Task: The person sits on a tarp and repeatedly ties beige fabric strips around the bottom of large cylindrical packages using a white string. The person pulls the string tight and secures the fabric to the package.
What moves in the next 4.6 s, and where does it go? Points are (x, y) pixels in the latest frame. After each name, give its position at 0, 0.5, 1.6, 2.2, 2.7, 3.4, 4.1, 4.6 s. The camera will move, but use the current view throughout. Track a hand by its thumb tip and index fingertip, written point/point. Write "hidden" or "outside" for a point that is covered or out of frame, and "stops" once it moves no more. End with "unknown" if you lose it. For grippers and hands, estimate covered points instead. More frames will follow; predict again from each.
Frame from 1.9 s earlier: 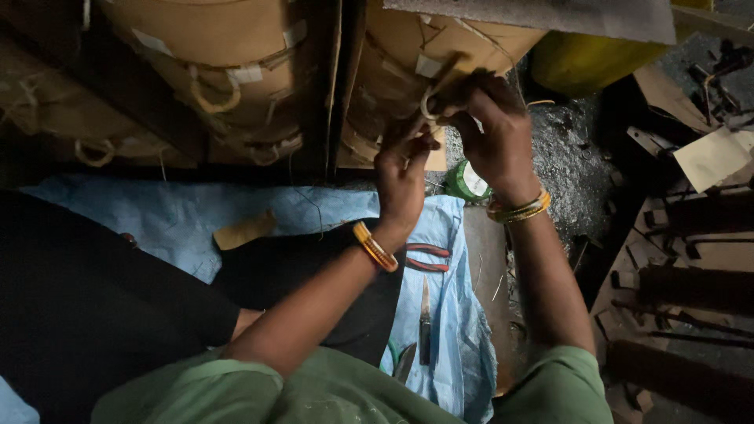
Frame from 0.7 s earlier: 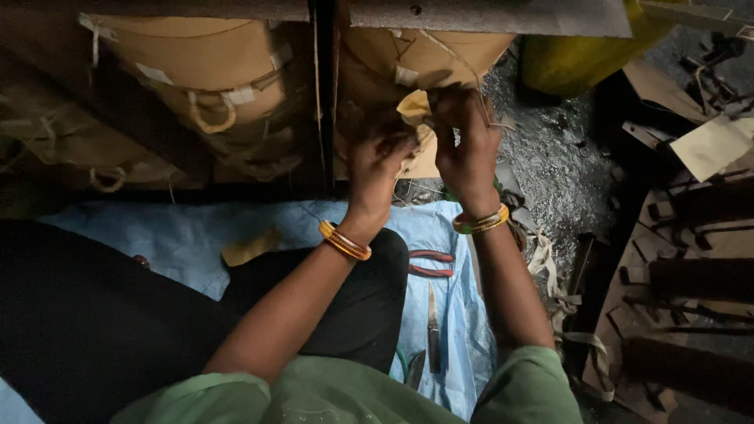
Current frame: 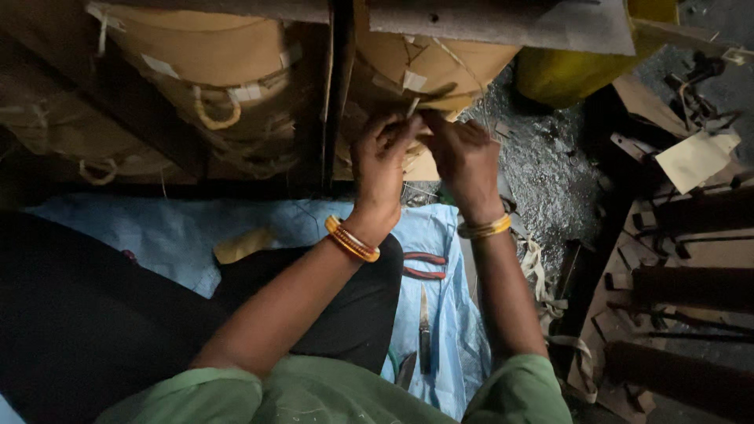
beige wrapping strip: (441, 101) (435, 111) (425, 98) (418, 111) (419, 111) (426, 112) (410, 113) (411, 125)
left hand: (412, 129)/(411, 120) (411, 154)/(407, 142) (413, 117)/(407, 117) (394, 134)/(400, 124) (405, 124)/(392, 114) (415, 122)/(412, 118) (399, 119)/(402, 121) (399, 128)/(396, 122)
right hand: (423, 135)/(424, 113) (437, 148)/(427, 138) (421, 125)/(427, 108) (411, 132)/(409, 120) (419, 142)/(425, 107) (427, 133)/(446, 126) (412, 121)/(399, 129) (407, 158)/(428, 132)

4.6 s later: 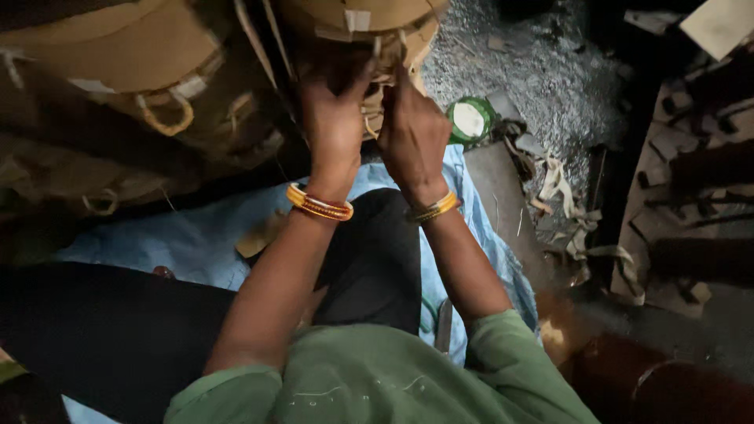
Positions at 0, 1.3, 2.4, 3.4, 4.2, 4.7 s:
beige wrapping strip: (384, 61) (369, 56) (397, 44) (375, 63) (376, 63) (394, 48)
left hand: (371, 68)/(367, 63) (346, 62)/(338, 39) (386, 68)/(386, 39) (382, 75)/(374, 54) (391, 72)/(370, 53) (385, 67)/(380, 49)
right hand: (390, 99)/(403, 63) (374, 94)/(377, 72) (392, 45)/(401, 38) (395, 111)/(386, 73) (381, 95)/(390, 60) (391, 80)/(399, 16)

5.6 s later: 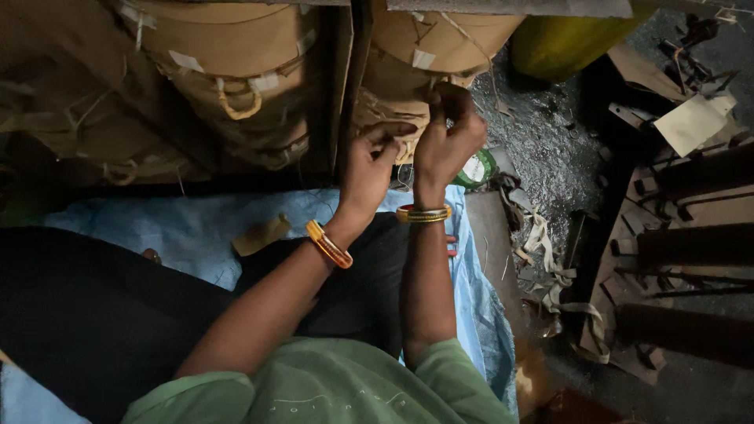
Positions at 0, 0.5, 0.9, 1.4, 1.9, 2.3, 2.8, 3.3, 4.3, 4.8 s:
short beige fabric strip: (260, 236) (260, 236) (264, 234) (268, 232) (263, 259) (274, 291) (370, 307) (454, 321) stops
left hand: (400, 142)/(411, 129) (424, 113)/(422, 100) unknown
right hand: (438, 96)/(440, 86) (412, 208)/(429, 189) (372, 245)/(379, 227) (356, 236)/(361, 219) (308, 250)/(321, 230) (289, 273)/(289, 266) (472, 329)/(473, 316) (213, 183)/(220, 167) (187, 146)/(190, 142) (235, 233)/(233, 216)

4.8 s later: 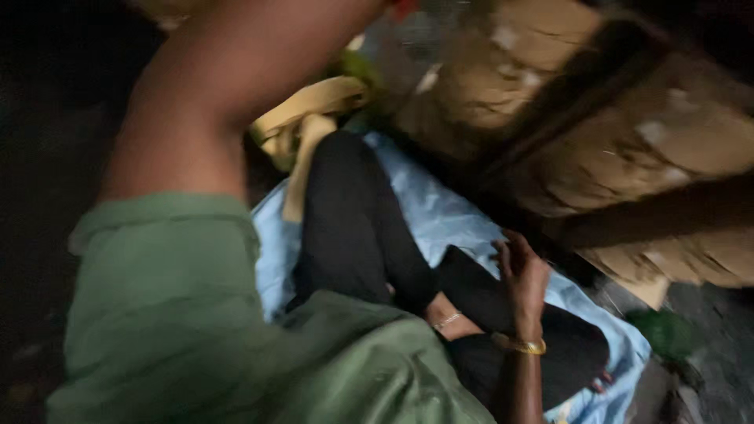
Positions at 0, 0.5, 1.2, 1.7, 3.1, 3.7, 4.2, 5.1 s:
metal hammer: hidden hidden (212, 188) (230, 238) (290, 240) stops
right hand: (501, 246)/(505, 232) (494, 244)/(495, 233) (469, 222)/(467, 207) (685, 218)/(711, 193) (681, 258)/(690, 253) (654, 244)/(676, 233) (651, 249)/(667, 239) (655, 271)/(676, 275)

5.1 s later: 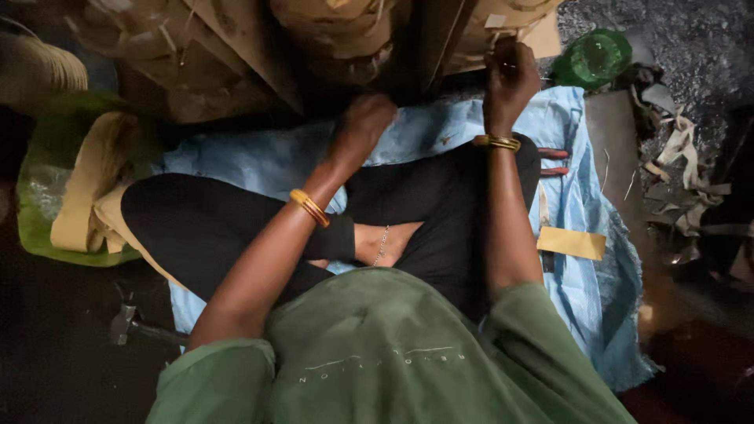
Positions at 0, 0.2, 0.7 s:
left hand: (394, 101)/(398, 86) (412, 58)/(415, 41) (394, 101)/(388, 65)
right hand: (486, 39)/(503, 25) (488, 75)/(520, 48) (424, 132)/(421, 113)

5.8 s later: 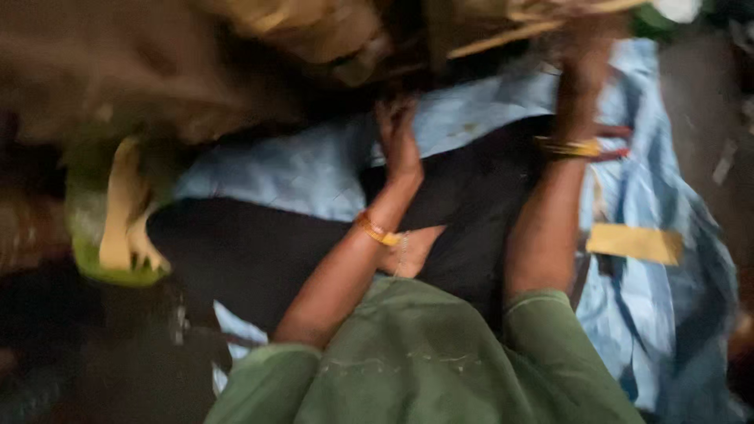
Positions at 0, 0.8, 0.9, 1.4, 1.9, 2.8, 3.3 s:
long thin beige stick: hidden (550, 18) (549, 17) (551, 14) (564, 6) outside outside
left hand: (417, 93)/(395, 75) (401, 54)/(406, 44) (400, 53)/(404, 46) (401, 58)/(406, 52) (396, 49)/(401, 50) (310, 105)/(294, 104) (287, 93)/(280, 87)

